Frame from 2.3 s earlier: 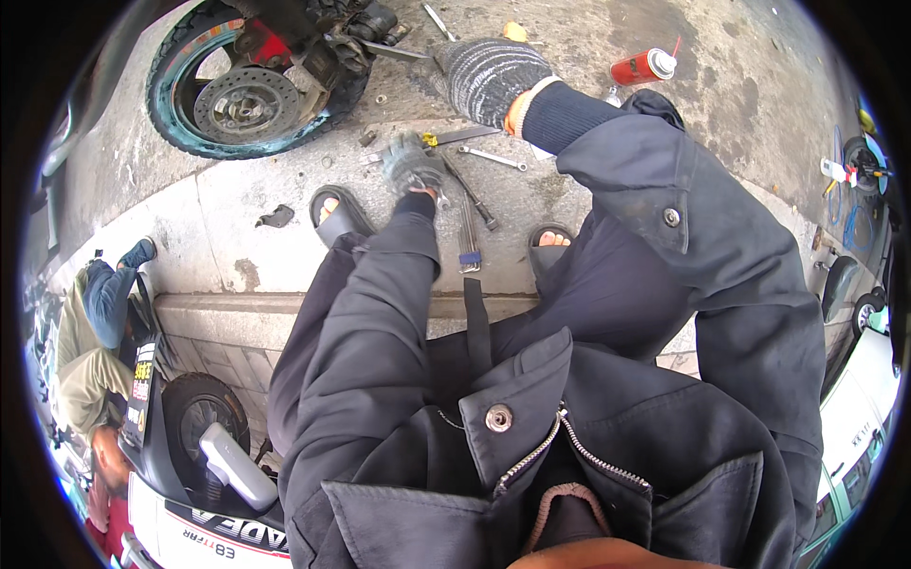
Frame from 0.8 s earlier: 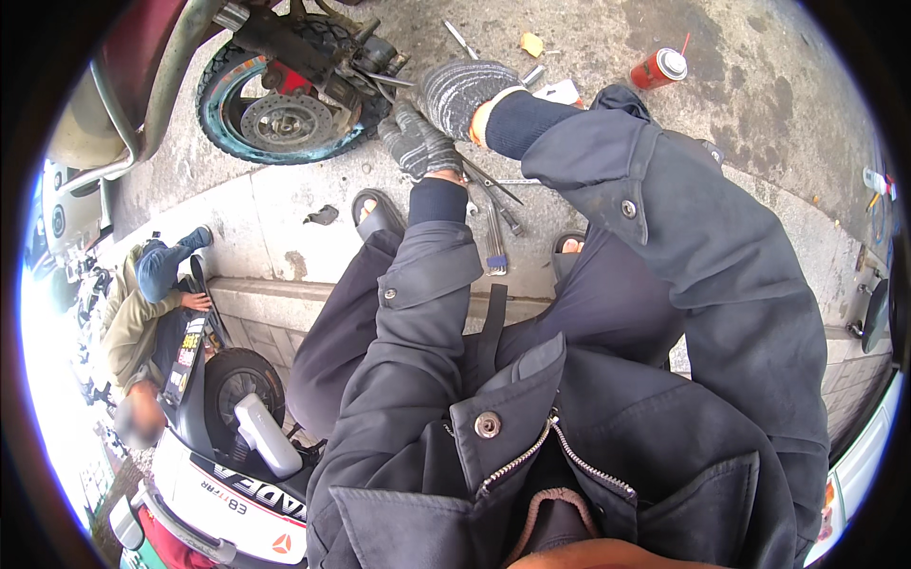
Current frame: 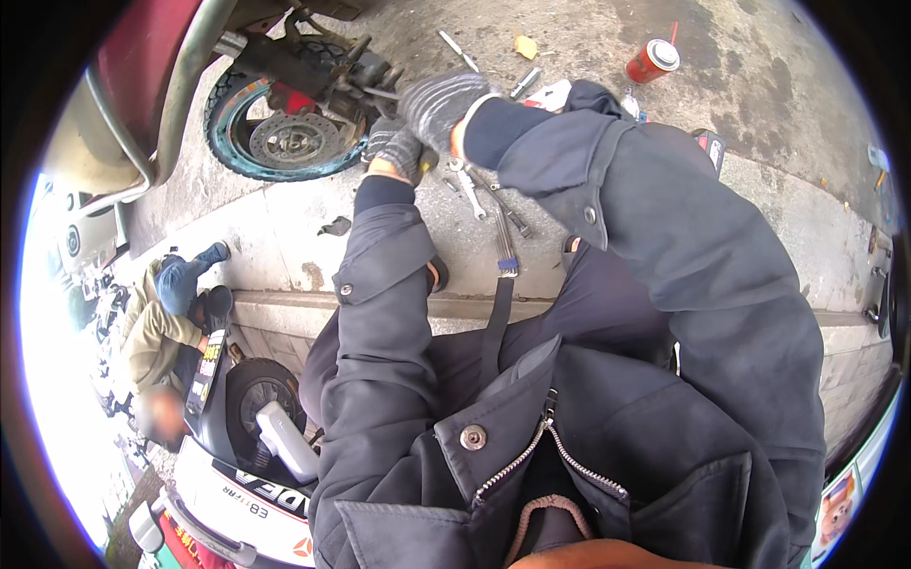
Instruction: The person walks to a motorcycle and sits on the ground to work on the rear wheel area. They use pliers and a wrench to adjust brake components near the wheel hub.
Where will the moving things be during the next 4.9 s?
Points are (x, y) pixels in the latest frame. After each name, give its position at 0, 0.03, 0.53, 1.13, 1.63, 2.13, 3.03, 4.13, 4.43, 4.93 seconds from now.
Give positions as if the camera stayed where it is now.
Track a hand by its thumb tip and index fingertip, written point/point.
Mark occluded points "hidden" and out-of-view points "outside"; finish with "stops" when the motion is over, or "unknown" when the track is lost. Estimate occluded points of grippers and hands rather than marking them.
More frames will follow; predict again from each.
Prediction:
black brake caliper: (370, 71) (370, 71) (370, 71) (370, 71) (386, 71) (367, 100) (353, 105) (370, 93) (378, 95) (380, 97)
tire lever with yellow tape: (424, 164) (404, 169) (442, 173) (458, 162) (441, 154) (422, 145) (426, 151) (437, 135) (433, 143) (427, 144)
plain dark steel tire lever: (396, 97) (405, 86) (402, 82) (403, 97) (424, 116) (518, 213) (542, 249) stops
silver offset ring wrench: (511, 181) (511, 181) (511, 181) (511, 181) (511, 181) (511, 181) (440, 51) (386, 68) (385, 61) (382, 47)
left hand: (424, 116)/(415, 119) (423, 127)/(416, 133) (413, 118)/(412, 126) (356, 89)/(389, 67) (357, 77)/(382, 72) (314, 112)/(359, 100) (319, 105)/(367, 88) (327, 92)/(362, 76) (340, 87)/(372, 73) (354, 86)/(376, 73)
right hand: (425, 97)/(416, 89) (425, 90)/(414, 82) (429, 97)/(431, 95) (428, 119)/(427, 110) (454, 154)/(440, 134) (550, 205)/(541, 201) (446, 60)/(453, 45) (390, 77)/(391, 60) (347, 24)/(341, 22) (362, 20)/(360, 13)

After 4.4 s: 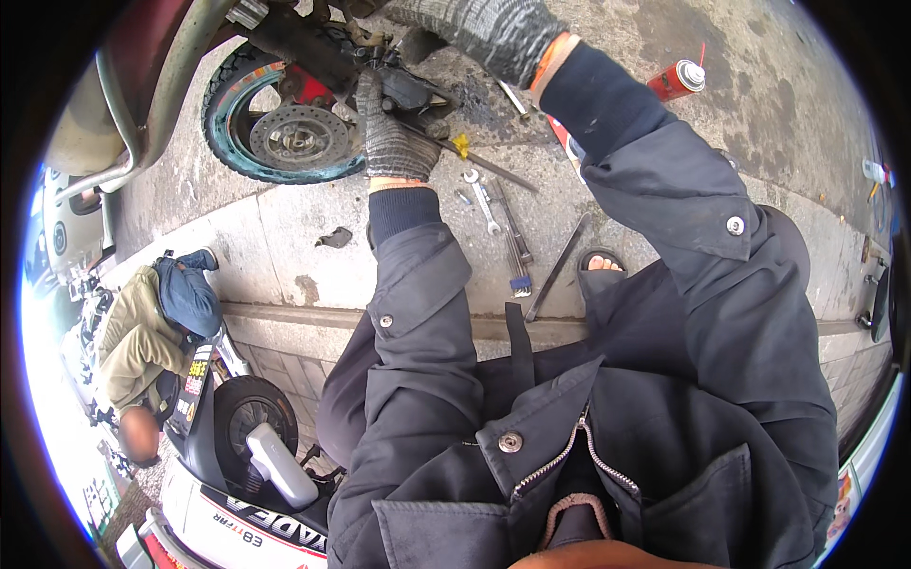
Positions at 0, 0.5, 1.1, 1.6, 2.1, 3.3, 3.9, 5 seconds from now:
black brake caliper: (406, 90) (412, 92) (404, 92) (406, 93) (415, 90) (415, 83) (398, 92) (439, 60)
tire lever with yellow tape: (461, 148) (457, 148) (452, 155) (451, 155) (462, 134) (448, 158) (444, 163) (463, 151)
silver offset ring wrench: (431, 48) (439, 27) (445, 31) (447, 59) (443, 57) (449, 66) (464, 58) (535, 184)
left hand: (363, 77)/(398, 66) (381, 77)/(405, 66) (379, 78)/(410, 69) (377, 78)/(403, 64) (405, 78)/(406, 68) (376, 70)/(399, 64) (363, 91)/(390, 72) (406, 65)/(416, 50)
right hand: outside outside (486, 15)/(460, 23) (460, 69)/(445, 65) (440, 56)/(441, 41) (457, 62)/(461, 66) (482, 59)/(485, 83) (557, 261)/(559, 251)

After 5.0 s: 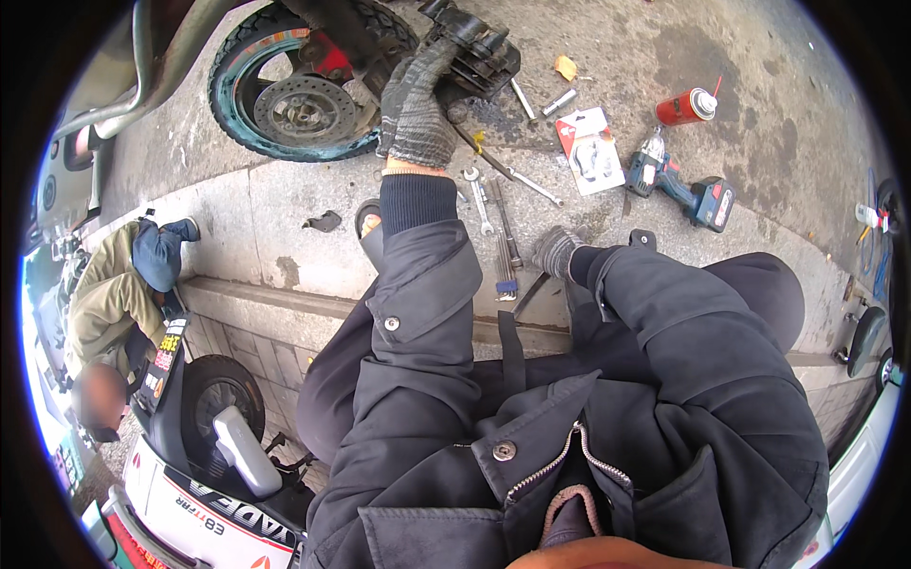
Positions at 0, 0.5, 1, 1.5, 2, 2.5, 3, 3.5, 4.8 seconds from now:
black brake caliper: (473, 50) (479, 46) (484, 39) (478, 35) (497, 25) (493, 17) (478, 41) (472, 36) (481, 33)
tire lever with yellow tape: (477, 145) (480, 140) (502, 133) (524, 126) (547, 120) (541, 117) (583, 130) (564, 139) (602, 118)
plain dark steel tire lever: (541, 282) (543, 281) (698, 136) (624, 158) (613, 94) (569, 144) (627, 147) (574, 148) (592, 125)
left hand: (435, 51)/(446, 38) (446, 47)/(449, 39) (458, 34)/(456, 31) (447, 38)/(454, 28) (444, 18)/(466, 12) (438, 15)/(467, 10) (400, 35)/(466, 24) (403, 34)/(482, 10) (398, 26)/outside
right hand: (544, 269)/(548, 259) (551, 267)/(551, 268) (670, 143)/(672, 123) (615, 149)/(616, 135) (564, 100)/(570, 96) (535, 140)/(526, 106) (585, 144)/(559, 123) (560, 167)/(556, 144) (593, 128)/(589, 103)

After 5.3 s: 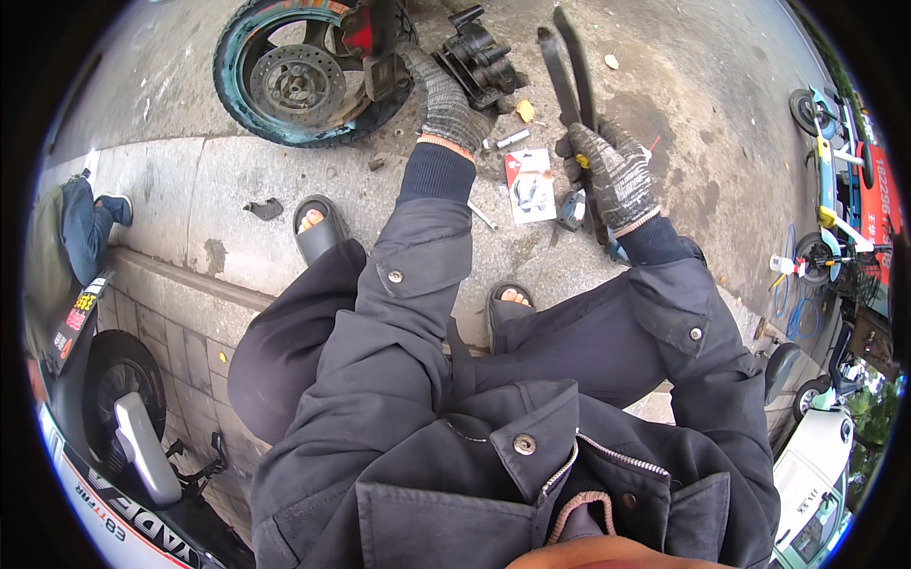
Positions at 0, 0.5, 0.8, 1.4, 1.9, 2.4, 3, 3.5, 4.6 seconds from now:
black brake caliper: (475, 63) (473, 62) (477, 63) (481, 58) (473, 61) (476, 55) (501, 47) (504, 49) (493, 53)
tire lever with yellow tape: (581, 156) (569, 153) (557, 156) (520, 152) (515, 160) (519, 149) (542, 109) (556, 102) (542, 114)
plain dark steel tire lever: (588, 119) (572, 122) (554, 136) (524, 151) (522, 157) (529, 151) (560, 117) (573, 108) (552, 117)
left hand: (392, 49)/(480, 35) (397, 55)/(472, 37) (406, 48)/(479, 34) (419, 41)/(489, 34) (412, 42)/(469, 35) (391, 45)/(466, 31) (451, 19)/(499, 22) (463, 27)/(509, 28) (433, 51)/(495, 36)
right hand: (573, 130)/(563, 127) (563, 143)/(555, 134) (551, 159)/(543, 151) (524, 167)/(528, 148) (501, 170)/(500, 159) (511, 161)/(515, 150) (561, 138)/(563, 112) (562, 119)/(576, 103) (551, 129)/(552, 111)

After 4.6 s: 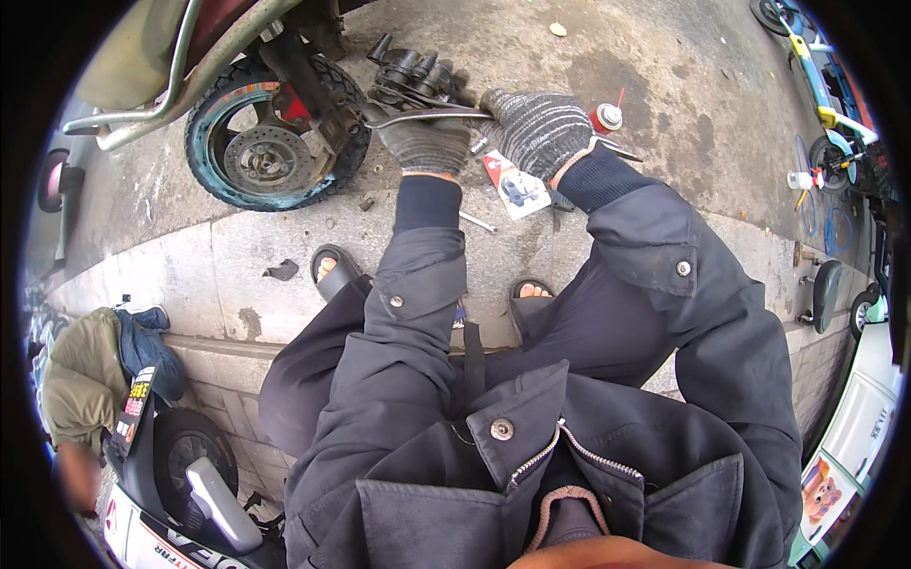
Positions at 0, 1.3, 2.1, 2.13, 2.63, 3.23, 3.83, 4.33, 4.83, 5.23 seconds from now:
black brake caliper: (413, 77) (397, 83) (409, 79) (411, 77) (411, 79) (415, 77) (421, 80) (422, 73) (386, 94) (386, 71)
tire lever with yellow tape: (481, 115) (461, 142) (495, 141) (493, 137) (476, 140) (491, 146) (491, 140) (509, 145) (491, 150) (491, 184)
plain dark steel tire lever: (491, 115) (433, 142) (454, 156) (457, 159) (450, 170) (434, 124) (472, 101) (478, 93) (411, 73) (461, 75)
left hand: (359, 98)/(408, 60) (355, 112)/(429, 87) (379, 104)/(438, 103) (379, 105)/(438, 104) (370, 112)/(430, 100) (398, 101)/(438, 89) (371, 68)/(418, 57) (394, 64)/(428, 58) (349, 83)/(393, 66) (333, 72)/(376, 47)
right hand: (493, 127)/(491, 108) (429, 149)/(439, 133) (509, 168)/(492, 133) (509, 182)/(488, 145) (461, 165)/(454, 146) (464, 130)/(455, 114) (494, 108)/(478, 95) (512, 85)/(501, 73) (440, 80)/(454, 66) (482, 69)/(499, 63)

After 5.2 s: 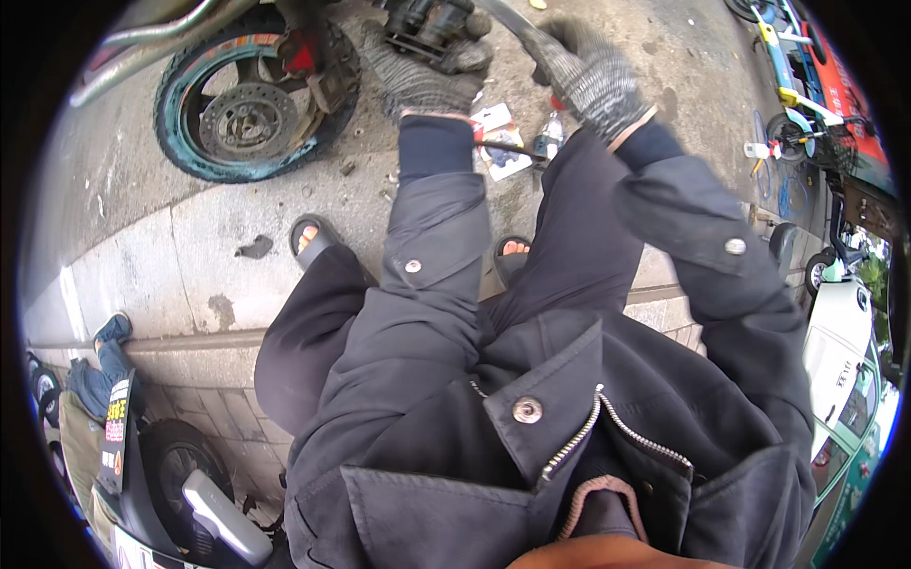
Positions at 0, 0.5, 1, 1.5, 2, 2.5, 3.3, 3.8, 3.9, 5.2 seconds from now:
black brake caliper: (427, 24) (407, 55) (383, 50) (383, 64) (392, 65) (407, 57) (400, 59) (396, 69) (406, 63) (408, 54)
tire lever with yellow tape: (491, 144) (452, 223) (452, 223) (452, 223) (440, 201) outside (475, 121) (499, 115) (494, 99) (459, 95)
plain dark steel tire lever: (534, 40) (531, 141) (444, 175) (483, 161) (468, 164) (468, 164) (468, 164) (468, 164) (468, 164) hidden
left hand: (366, 18)/outside (389, 15)/(416, 24) (368, 0)/(395, 21) (369, 20)/(410, 45) (361, 27)/(400, 31) (365, 22)/(428, 33) (366, 23)/(415, 36) (356, 36)/(407, 51) (361, 30)/(420, 39) (363, 20)/(406, 46)
right hand: (520, 36)/(528, 32) (473, 137)/(468, 127) (403, 185)/(393, 176) (476, 180)/(477, 176) (442, 230)/(447, 220) (570, 102)/(545, 23) (480, 148)/(495, 151) (475, 137)/(479, 137) (476, 133)/(483, 122) (457, 169)/(461, 137)

